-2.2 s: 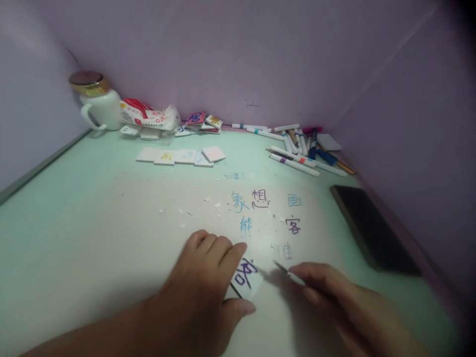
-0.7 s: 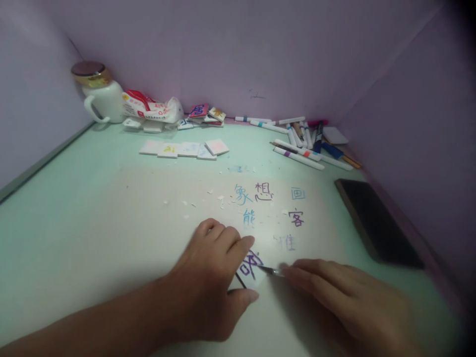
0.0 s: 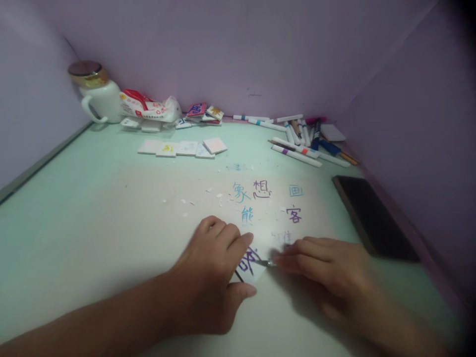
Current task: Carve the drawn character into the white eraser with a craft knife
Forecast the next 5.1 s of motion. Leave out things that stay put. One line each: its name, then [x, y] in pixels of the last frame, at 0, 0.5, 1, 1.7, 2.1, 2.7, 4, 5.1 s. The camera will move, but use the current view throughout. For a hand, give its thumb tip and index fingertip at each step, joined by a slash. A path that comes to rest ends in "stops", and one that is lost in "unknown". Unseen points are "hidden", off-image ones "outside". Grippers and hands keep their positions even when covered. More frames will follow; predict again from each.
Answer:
silver craft knife: [274, 265] [273, 265] [275, 271] [286, 273] [284, 270] [277, 269] [275, 271] [269, 269]
left hand: [245, 282]/[253, 248] [255, 279]/[254, 245] [256, 281]/[248, 246] [265, 282]/[245, 252] [242, 277]/[251, 243] [244, 276]/[249, 250] [244, 276]/[248, 260] [256, 280]/[255, 257]
right hand: [299, 266]/[276, 268] [295, 265]/[280, 273] [301, 288]/[281, 284] [301, 286]/[283, 282] [302, 280]/[284, 274] [291, 275]/[276, 274] [292, 280]/[279, 282] [293, 278]/[278, 281]

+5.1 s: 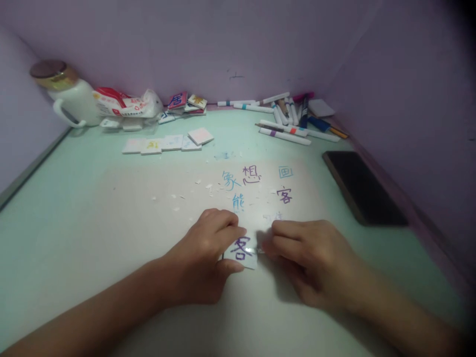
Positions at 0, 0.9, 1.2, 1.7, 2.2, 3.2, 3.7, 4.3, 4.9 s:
silver craft knife: [262, 251] [280, 243] [274, 250] [273, 250] [273, 251] [267, 252] [271, 254] [296, 228] [290, 229]
left hand: [248, 262]/[247, 241] [244, 262]/[248, 236] [243, 261]/[249, 236] [243, 261]/[250, 239] [245, 263]/[250, 239] [248, 262]/[249, 242] [241, 261]/[250, 241] [233, 279]/[263, 265] [232, 251]/[246, 230]
right hand: [285, 256]/[271, 261] [287, 243]/[278, 245] [287, 253]/[271, 250] [281, 251]/[273, 254] [281, 251]/[273, 255] [281, 256]/[273, 262] [276, 256]/[271, 263] [298, 230]/[292, 229] [293, 233]/[290, 233]

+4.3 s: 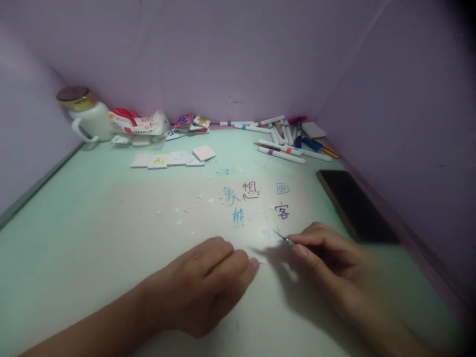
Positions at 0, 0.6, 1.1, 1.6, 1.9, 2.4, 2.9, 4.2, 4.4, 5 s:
silver craft knife: [294, 245] [288, 245] [277, 260] [269, 259] [267, 258] [267, 262] [280, 254] [289, 250] [295, 246] [317, 263]
left hand: [234, 294]/[262, 281] [232, 266]/[246, 246] [234, 267]/[243, 246] [232, 269]/[243, 246] [233, 268]/[244, 247] [233, 266]/[244, 246] [233, 265]/[246, 246] [233, 263]/[243, 241] [232, 263]/[242, 243] [237, 266]/[243, 244]
right hand: [295, 246]/[290, 245] [291, 249]/[288, 249] [285, 266]/[277, 265] [278, 260]/[267, 261] [277, 259]/[274, 274] [279, 263]/[278, 279] [285, 255]/[280, 262] [295, 258]/[291, 260] [307, 257]/[303, 258] [300, 270]/[288, 248]

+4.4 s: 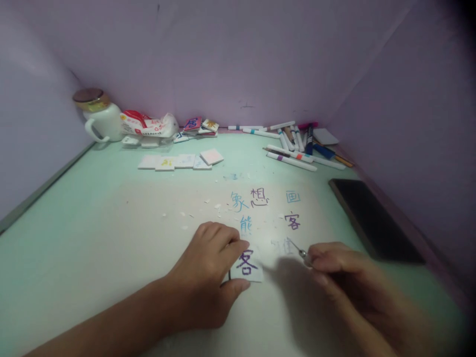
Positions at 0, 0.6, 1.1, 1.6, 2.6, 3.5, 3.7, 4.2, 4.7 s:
white eraser with purple character: [246, 263] [246, 264] [252, 272] stops
silver craft knife: [309, 261] [336, 282] [334, 297] [330, 294] [326, 290] [322, 267] [316, 260] [314, 267] [317, 268]
left hand: [239, 273]/[250, 252] [244, 277]/[251, 253] [250, 287]/[256, 262] [251, 288]/[254, 264] [250, 284]/[255, 264] [244, 287]/[253, 260] stops
right hand: [323, 274]/[319, 275] [315, 288]/[302, 263] [301, 286]/[289, 288] [295, 286]/[281, 290] [289, 282]/[278, 292] [284, 266]/[273, 272] [278, 265]/[270, 276] [273, 269]/[264, 281] [270, 270]/[265, 280]

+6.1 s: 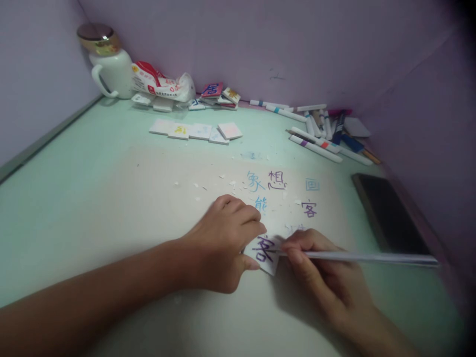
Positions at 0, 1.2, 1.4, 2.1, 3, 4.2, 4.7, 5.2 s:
silver craft knife: [346, 257] [345, 304] [340, 308] [347, 295] [351, 281] [353, 284] [356, 280] [339, 264]
right hand: [291, 249]/[287, 262] [301, 272]/[303, 298] [303, 278]/[306, 300] [299, 276]/[297, 280] [293, 264]/[287, 268] [297, 268]/[297, 281] [317, 262]/[304, 254] [333, 261]/[332, 248]

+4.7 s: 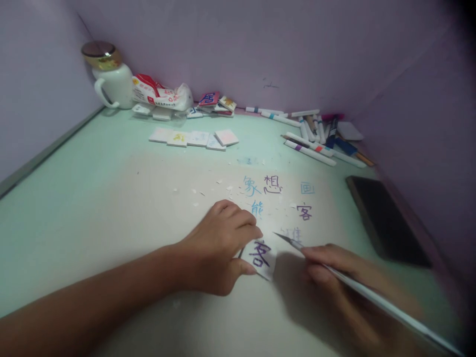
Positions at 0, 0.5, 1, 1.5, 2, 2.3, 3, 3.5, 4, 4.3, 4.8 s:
silver craft knife: [346, 281] [331, 266] [297, 267] [292, 267] [290, 266] [290, 268] [292, 275] [286, 272] [283, 270] [281, 268] [277, 265]
left hand: [250, 263]/[261, 243] [251, 264]/[262, 242] [251, 266]/[260, 245] [251, 269]/[258, 246] [253, 272]/[257, 245] [253, 271]/[256, 247] [253, 269]/[257, 248] [256, 266]/[257, 248] [257, 268]/[259, 246] stops
right hand: [310, 264]/[298, 257] [325, 263]/[324, 250] [299, 276]/[294, 271] [306, 271]/[295, 273] [309, 269]/[294, 275] [312, 277]/[293, 277] [319, 291]/[292, 288] [318, 289]/[293, 293] [313, 281]/[293, 293] [303, 271]/[296, 288] [282, 264]/[293, 282]

